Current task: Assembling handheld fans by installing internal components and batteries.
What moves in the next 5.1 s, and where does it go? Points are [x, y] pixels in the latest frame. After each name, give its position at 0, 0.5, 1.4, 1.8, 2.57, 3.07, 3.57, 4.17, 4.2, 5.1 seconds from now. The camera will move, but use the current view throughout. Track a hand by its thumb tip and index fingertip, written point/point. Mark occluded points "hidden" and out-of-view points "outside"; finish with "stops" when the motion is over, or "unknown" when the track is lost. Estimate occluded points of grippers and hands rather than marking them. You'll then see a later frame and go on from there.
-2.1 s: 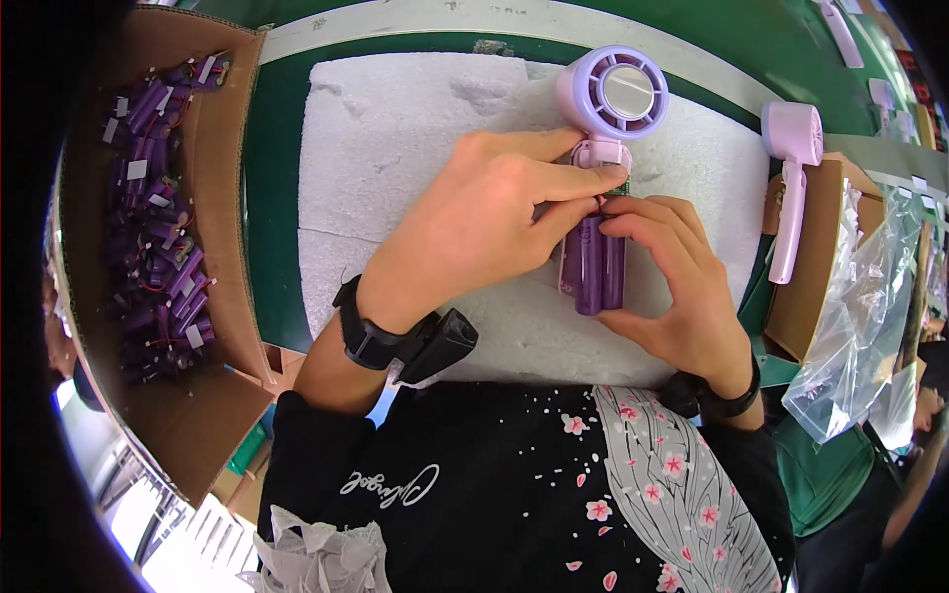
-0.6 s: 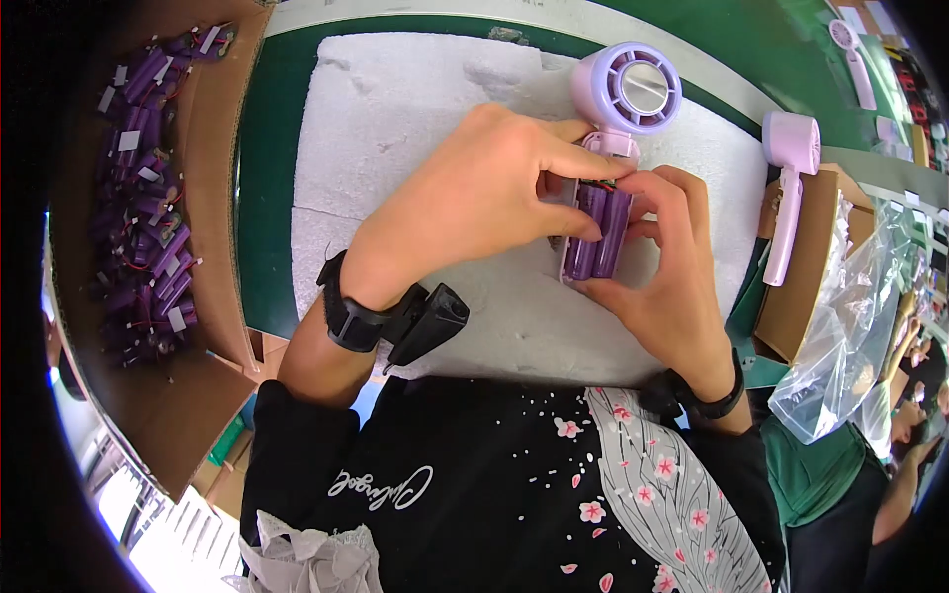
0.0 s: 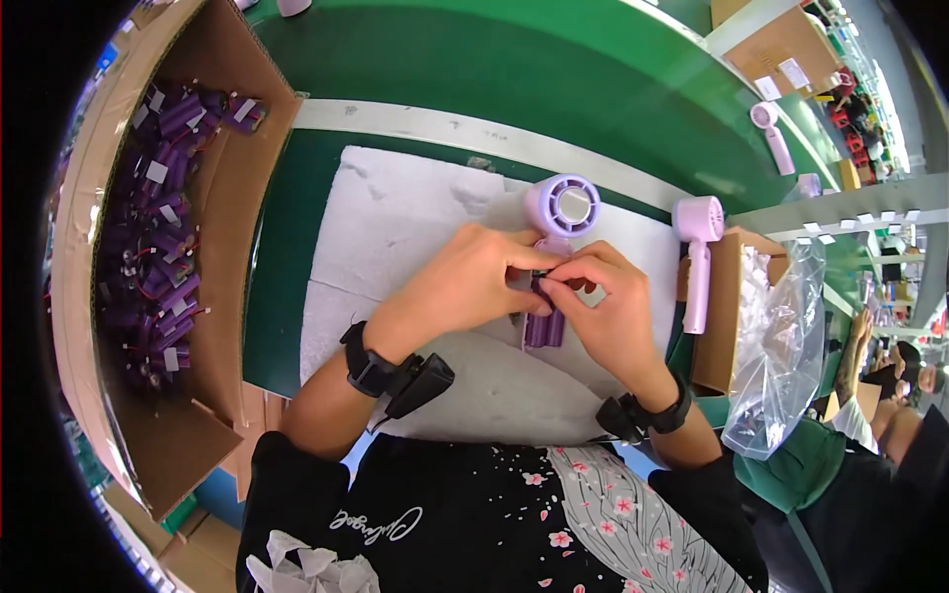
lilac handheld fan: [555, 249] [553, 245] [720, 117] stops
purple battery pack: [546, 320] [543, 311] [721, 132] stops
lilac handheld fan: [698, 255] [698, 255] [701, 246] [553, 283] [541, 302] [550, 316] [550, 316] [557, 288] [557, 288] [565, 294]
purple battery pack: hidden hidden hidden hidden [232, 128] [571, 298] [568, 312] [591, 327] [589, 328] [588, 339]
left hand: [534, 310]/[561, 262] [526, 301]/[555, 253] [504, 210]/[504, 178] [227, 134]/[219, 112] [246, 154]/[234, 126] [542, 340]/[569, 274] [534, 337]/[561, 290] [533, 335]/[535, 297] [530, 335]/[532, 300] [531, 332]/[545, 304]
right hand: [547, 287]/[553, 274] [544, 338]/[543, 292] [709, 260]/[724, 211] [566, 305]/[566, 264] [534, 350]/[565, 288] [599, 286]/[593, 247] [615, 309]/[593, 270] [557, 318]/[565, 300] [557, 318]/[564, 300] [557, 333]/[560, 314]

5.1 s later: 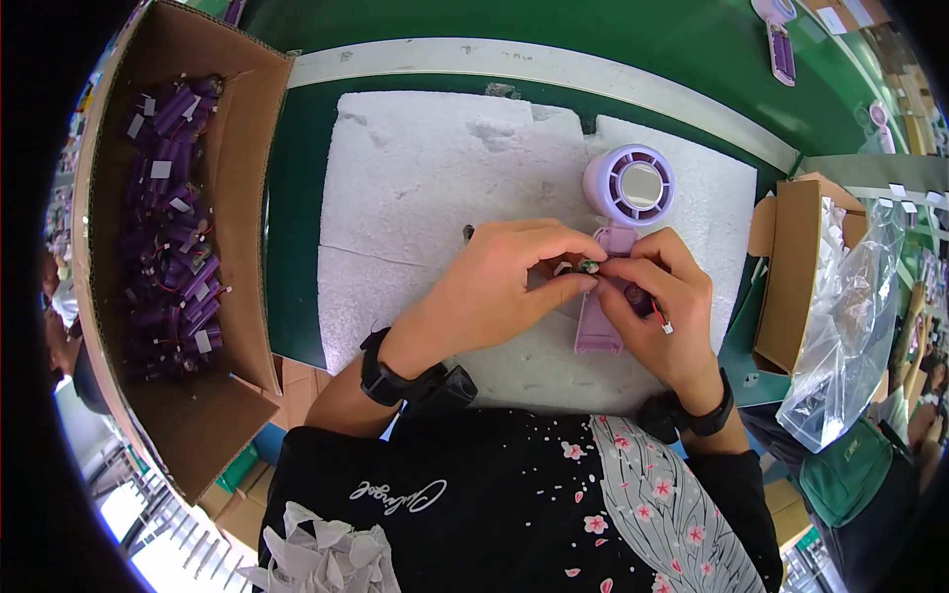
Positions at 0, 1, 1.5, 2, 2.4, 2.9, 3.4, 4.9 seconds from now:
small green circuit board: [584, 267] [603, 258] [577, 277] [575, 271] [571, 267] [571, 267] [576, 256] [622, 257]
left hand: [574, 287]/[591, 256] [591, 315]/[602, 291] [596, 288]/[593, 271] [585, 284]/[590, 272] [581, 287]/[585, 273] [578, 286]/[590, 267] [572, 289]/[594, 244] [592, 273]/[621, 238]
right hand: [605, 289]/[609, 268] [612, 288]/[610, 258] [603, 284]/[605, 254] [612, 288]/[614, 268] [610, 290]/[610, 270] [610, 287]/[607, 264] [606, 293]/[603, 271] [626, 277]/[638, 234]

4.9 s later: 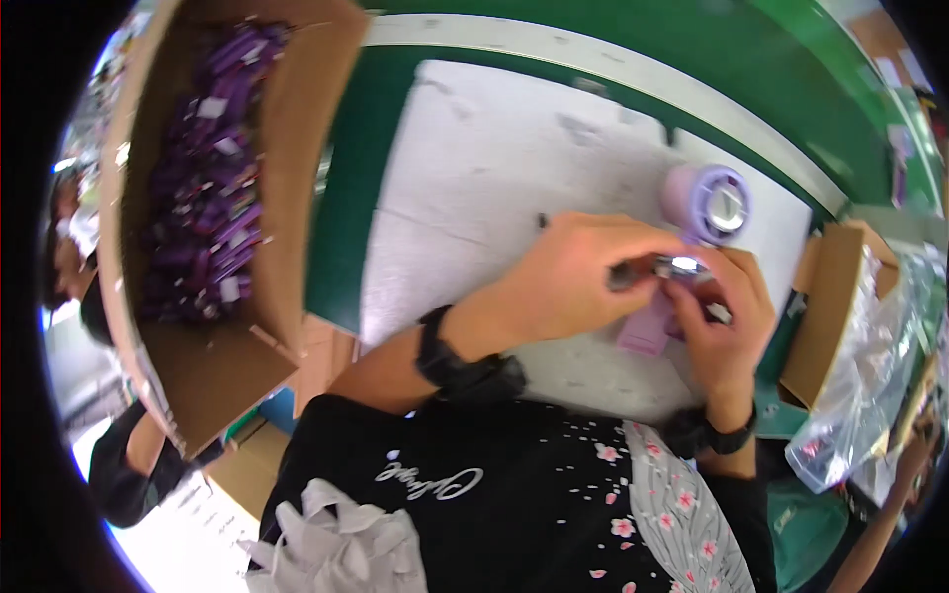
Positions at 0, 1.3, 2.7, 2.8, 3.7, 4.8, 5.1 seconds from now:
lilac handheld fan: [682, 249] [678, 248] [675, 255] [674, 254] [656, 251] [625, 247] [638, 248]
purple battery pack: hidden [676, 320] [681, 319] [681, 318] [688, 314] [693, 305] [693, 305]
small green circuit board: [676, 267] [675, 258] [676, 273] [675, 273] [649, 269] [621, 265] [631, 267]
left hand: [646, 278]/[679, 249] [645, 277]/[677, 242] [648, 268]/[684, 258] [645, 265]/[682, 259] [622, 276]/[662, 265] [594, 279]/[630, 256] [608, 278]/[641, 260]
right hand: [674, 287]/[692, 248] [676, 276]/[693, 257] [678, 276]/[695, 261] [676, 281]/[694, 266] [692, 332]/[704, 318] [804, 334]/[815, 329] [888, 289]/[898, 239]

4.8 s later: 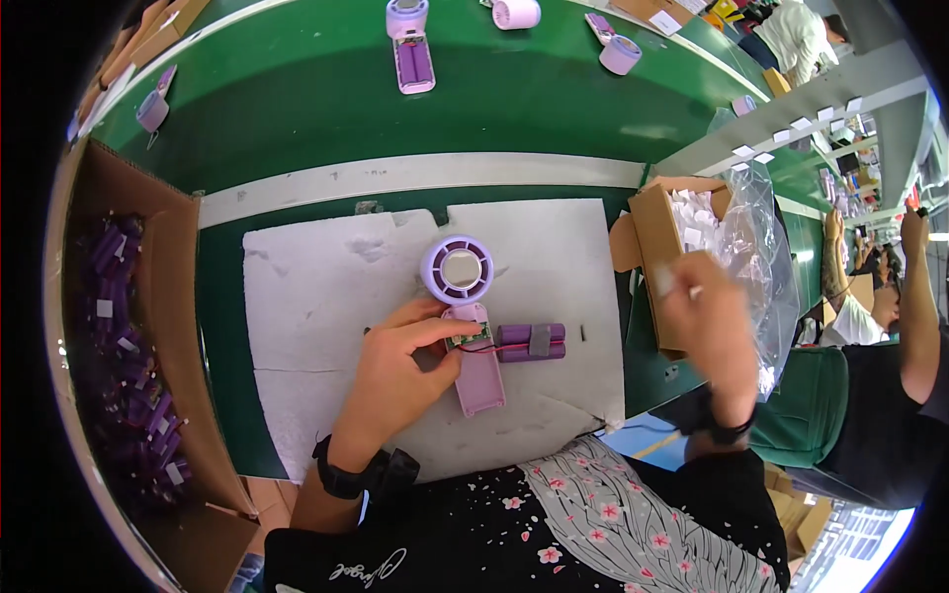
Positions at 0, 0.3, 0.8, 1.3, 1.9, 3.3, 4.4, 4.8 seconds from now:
purple battery pack: [531, 342] [531, 342] [531, 342] [531, 342] [526, 336] [486, 375] [478, 362] [481, 365]
lilac handheld fan: [515, 13] [515, 13] [564, 3] [630, 223] [617, 263] stops
small green circuit board: [470, 335] [478, 333] [507, 346] [496, 329] [484, 323] hidden hidden hidden
small green circuit board: hidden hidden hidden [598, 226] [581, 256] stops
left hand: [455, 356]/[473, 325] [464, 351]/[483, 323] [491, 355]/[513, 332] [481, 345]/[502, 319] [468, 339]/[488, 309] [480, 337]/[492, 312] [486, 359]/[493, 309] [479, 362]/[490, 306]
right hand: [666, 299]/[676, 289] [704, 223]/[697, 176] [562, 20]/[596, 4] [660, 254]/[671, 207] [546, 358]/[524, 303] [532, 404]/[506, 347] [514, 395]/[521, 359] [507, 382]/[491, 328]

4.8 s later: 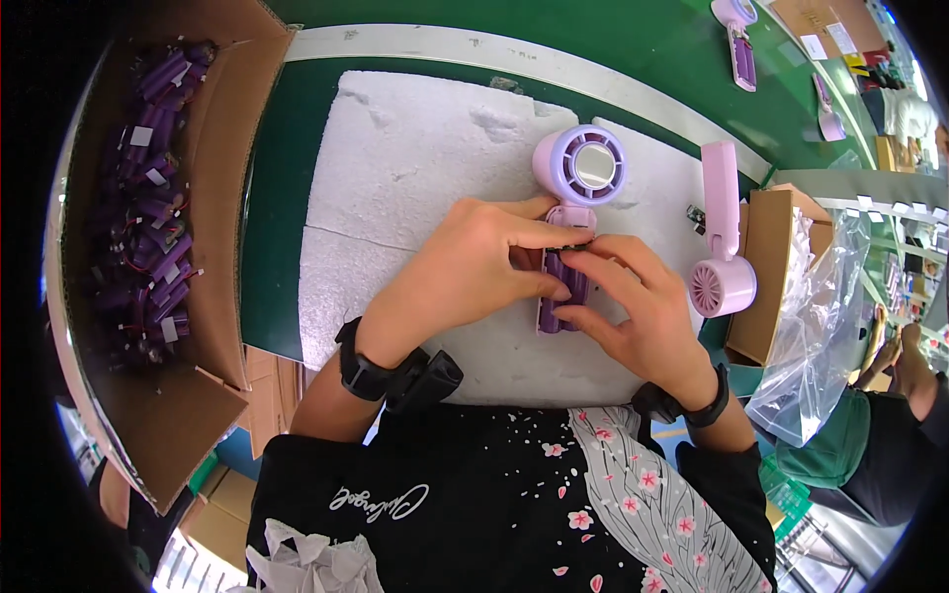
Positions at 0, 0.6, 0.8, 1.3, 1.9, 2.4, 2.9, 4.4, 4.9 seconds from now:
lilac handheld fan: [571, 222] [584, 177] [772, 36] stops
purple battery pack: [564, 292] [572, 248] [780, 63] stops
lilac handheld fan: [722, 240] [722, 240] [722, 240] [719, 223] [582, 249] [581, 251] [602, 251] [647, 223] [636, 229]
small green circuit board: [695, 218] [695, 218] [695, 218] [686, 208] [556, 273] [556, 273] [556, 273] hidden hidden
left hand: [547, 289]/[582, 232] [557, 263]/[582, 203] [539, 230]/[547, 171] [528, 205]/[526, 156] [226, 192]/[206, 186] [206, 192]/[215, 196] [479, 346]/[477, 337] [621, 249]/[618, 242] [612, 253]/[622, 233]
right hand: [568, 320]/[577, 256] [585, 282]/[593, 219] [661, 206]/[699, 139] [698, 248]/[711, 236] [590, 323]/[581, 307] [591, 323]/[583, 308] [602, 314]/[616, 264] [639, 241]/[646, 239] [631, 257]/[640, 242]

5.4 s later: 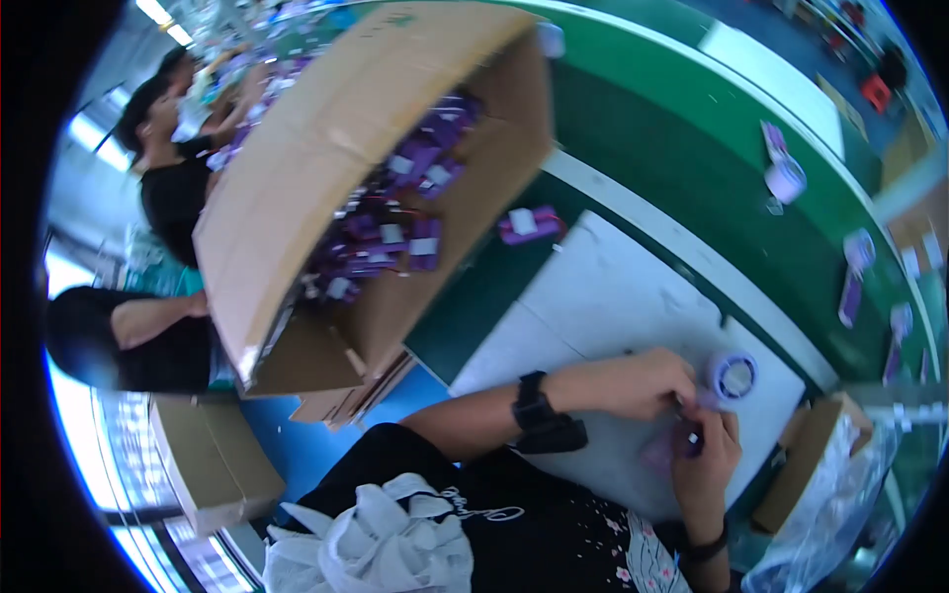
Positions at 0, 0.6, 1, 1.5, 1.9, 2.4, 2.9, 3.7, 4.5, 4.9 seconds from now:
lilac handheld fan: [704, 405] [684, 399] [683, 397] [688, 401] stops
purple battery pack: [690, 440] [702, 442] [669, 453] [689, 451] [689, 451] [688, 452] [699, 443] [706, 435] [707, 441] [703, 448]
small green circuit board: hidden [667, 393] [671, 397] [672, 399] [682, 395] [687, 401] [699, 405] [699, 402] [695, 400] [689, 402]
left hand: [671, 407]/[685, 410] [634, 414]/[660, 404] [635, 421]/[659, 409] [635, 421]/[661, 405] [643, 415]/[667, 392] [644, 413]/[679, 398] [656, 407]/[688, 397] [660, 412]/[690, 397] stops
right hand: [685, 434]/[692, 419] [672, 430]/[683, 428] [655, 435]/[664, 433] [663, 431]/[668, 422] [665, 428]/[674, 423] [663, 429]/[676, 420] [672, 423]/[700, 400] [678, 416]/[696, 399] [686, 419]/[699, 409] [683, 424]/[694, 408]

